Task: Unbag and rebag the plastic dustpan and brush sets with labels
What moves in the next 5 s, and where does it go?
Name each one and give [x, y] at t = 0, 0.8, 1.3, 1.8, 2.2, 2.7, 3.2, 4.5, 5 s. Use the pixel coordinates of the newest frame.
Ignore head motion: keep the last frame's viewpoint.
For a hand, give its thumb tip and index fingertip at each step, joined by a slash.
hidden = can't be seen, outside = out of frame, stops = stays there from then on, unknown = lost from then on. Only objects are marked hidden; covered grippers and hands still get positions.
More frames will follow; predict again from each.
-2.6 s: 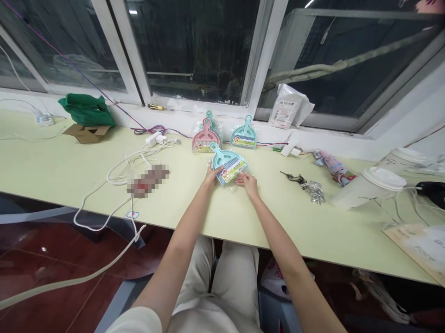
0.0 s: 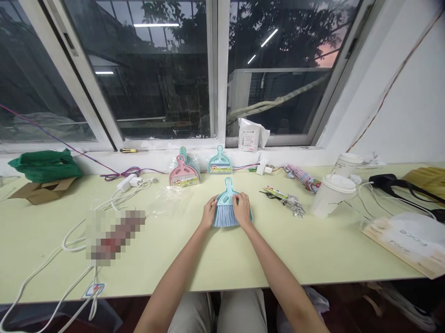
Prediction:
light blue dustpan: [232, 205] [215, 208] [220, 214] [228, 214] [250, 221] [244, 221] [246, 207] [207, 197] [213, 201]
light blue hand brush: [226, 209] [252, 213] [254, 214] [258, 202] [246, 223] [239, 223] [243, 208] [208, 197] [213, 200]
colorful paper label: [276, 194] [276, 194] [276, 194] [276, 194] [276, 194] [276, 194] [276, 194] [286, 197] [212, 206]
left hand: [218, 199]/[222, 195] [198, 200]/[197, 199] [204, 206]/[204, 210] [210, 210]/[210, 214] [230, 223]/[233, 224] [224, 215]/[219, 195] [225, 214]/[230, 207] [203, 198]/[202, 197] [208, 200]/[211, 197]
right hand: [236, 195]/[233, 200] [249, 200]/[250, 201] [248, 207]/[251, 206] [259, 192]/[260, 190] [235, 209]/[236, 207] [236, 211]/[239, 211] [237, 208]/[235, 206] [272, 194]/[269, 185] [222, 204]/[214, 203]

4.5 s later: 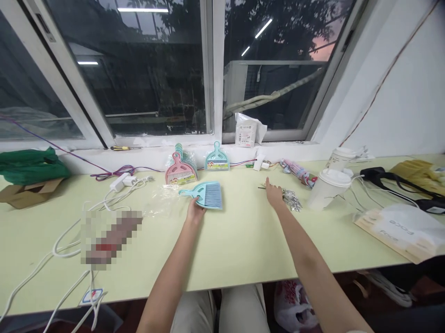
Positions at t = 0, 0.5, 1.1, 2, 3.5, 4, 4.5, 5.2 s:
light blue dustpan: [206, 195] [212, 198] [217, 200] [220, 199] [219, 197] [225, 193] [230, 187] [219, 197]
light blue hand brush: [207, 195] [212, 197] [216, 197] [219, 196] [218, 196] [224, 190] [229, 184] [216, 194]
colorful paper label: [284, 192] [211, 204] [221, 204] [224, 201] [224, 202] [230, 196] [235, 192] [225, 199]
clear plastic bag: [165, 202] [165, 202] [165, 202] [165, 202] [182, 196] [216, 189] [228, 188] [217, 198]
left hand: [201, 196]/[201, 195] [207, 197]/[210, 195] [214, 204]/[212, 199] [204, 196]/[204, 194] [201, 193]/[187, 186] [216, 194]/[218, 194] [219, 195]/[216, 191] [218, 199]/[222, 195]
right hand: [270, 190]/[267, 181] [221, 201]/[213, 201] [230, 205]/[220, 209] [226, 202]/[229, 199] [226, 202]/[228, 199] [230, 198]/[233, 197] [235, 194]/[238, 193] [225, 200]/[226, 198]

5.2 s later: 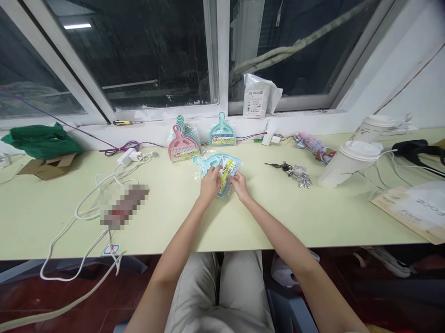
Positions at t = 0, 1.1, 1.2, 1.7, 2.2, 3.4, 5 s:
light blue dustpan: [219, 172] [220, 168] [220, 168] [225, 166] [227, 165] [218, 174] [196, 161]
light blue hand brush: [217, 168] [218, 165] [217, 165] [224, 163] [225, 162] [217, 171] [195, 158]
colorful paper label: [225, 174] [230, 169] [230, 169] [232, 168] [232, 171] [222, 179] [198, 167]
clear plastic bag: [216, 172] [216, 168] [215, 168] [222, 166] [225, 165] [218, 176] [196, 162]
left hand: [218, 174]/[222, 170] [221, 179]/[226, 164] [221, 179]/[227, 164] [232, 185]/[240, 174] [219, 169]/[220, 168] [213, 180]/[213, 173] [183, 172]/[183, 166]
right hand: [225, 175]/[227, 173] [228, 174]/[228, 172] [228, 174]/[229, 172] [234, 172]/[235, 170] [235, 171]/[237, 168] [237, 176]/[234, 178] [208, 166]/[213, 162]

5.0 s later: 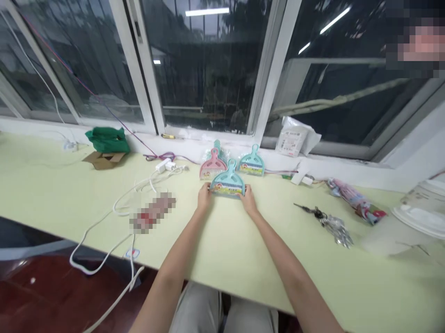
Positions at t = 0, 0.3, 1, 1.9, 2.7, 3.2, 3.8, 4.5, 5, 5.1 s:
light blue dustpan: [227, 183] [213, 170] [215, 168] [218, 168] stops
light blue hand brush: [227, 180] [213, 168] [215, 166] [218, 166] stops
colorful paper label: [227, 189] [213, 177] [214, 175] stops
clear plastic bag: [227, 184] [213, 171] [215, 169] [218, 169] stops
light blue dustpan: [252, 164] [252, 164] [252, 164] hidden [253, 204] [261, 210] [261, 205] [254, 208] [256, 213] [261, 211]
light blue hand brush: [252, 162] [252, 162] [252, 162] hidden [251, 201] [259, 207] [259, 203] [251, 210] [253, 215] [252, 215]
colorful paper label: [251, 169] [251, 169] [251, 169] hidden [260, 213] [270, 217] [269, 213] [325, 203] stops
clear plastic bag: [252, 165] [252, 165] [252, 165] hidden [253, 206] [222, 198] [194, 194] stops
left hand: [212, 190]/[213, 185] [202, 178]/[199, 170] [205, 176]/[196, 168] [218, 180]/[214, 174] [242, 198]/[242, 196] [204, 185]/[206, 185] [242, 192]/[243, 191] [247, 197]/[247, 196] [252, 199]/[253, 199] [252, 198]/[253, 195]
right hand: [237, 190]/[242, 187] [221, 177]/[227, 167] [232, 170]/[241, 163] unknown

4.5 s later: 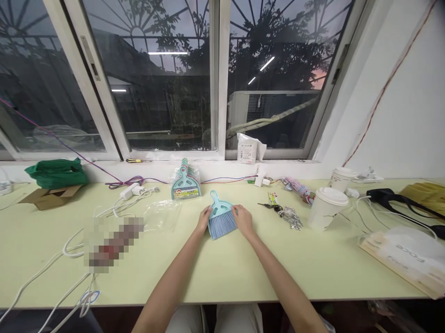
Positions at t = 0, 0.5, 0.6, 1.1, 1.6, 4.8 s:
light blue dustpan: [222, 216] [225, 220] [229, 217] [210, 215] [214, 221] [227, 219]
light blue hand brush: [221, 218] [223, 223] [222, 223] [249, 223] [248, 224] [228, 219]
left hand: [214, 207]/[216, 206] [218, 208]/[221, 208] [217, 207]/[219, 204] [197, 209]/[199, 209] [198, 215]/[199, 218] [209, 214]/[212, 212]
right hand: [233, 207]/[232, 209] [228, 210]/[227, 211] [224, 211]/[226, 209] [246, 209]/[249, 212] [244, 215]/[245, 213] outside

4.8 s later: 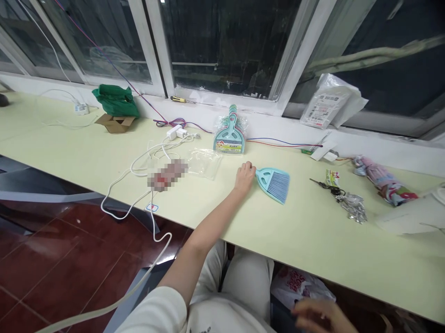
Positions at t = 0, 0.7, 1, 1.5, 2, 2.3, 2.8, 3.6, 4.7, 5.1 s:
light blue dustpan: [273, 183] [265, 172] [259, 169] [257, 166] [255, 163] [256, 164] [265, 167] [268, 170] [270, 180] [269, 174]
light blue hand brush: [273, 183] [263, 174] [259, 170] [258, 167] [255, 164] [256, 165] [264, 168] [267, 168] [267, 178] [267, 172]
colorful paper label: [332, 179] [332, 179] [332, 179] [295, 164] [273, 179] [279, 180] [284, 170] [270, 177] [274, 182] [271, 178]
clear plastic bag: [204, 163] [204, 163] [204, 163] [204, 163] [204, 163] [204, 163] [204, 163] [204, 163] [227, 161] [249, 159]
left hand: [252, 172]/[254, 171] [260, 173]/[256, 163] [252, 168]/[249, 161] [254, 167]/[248, 161] [251, 165]/[248, 162] [252, 165]/[249, 161] [262, 165]/[258, 161] [269, 179]/[264, 165] [238, 163]/[240, 161] [261, 165]/[253, 155]
right hand: [305, 332]/[298, 331] [272, 179]/[265, 174] [305, 169]/[312, 162] [301, 169]/[298, 168] [282, 182]/[279, 179] [277, 181]/[277, 176] [288, 172]/[289, 163] [273, 180]/[275, 175] [278, 186]/[280, 179] [271, 181]/[274, 177]

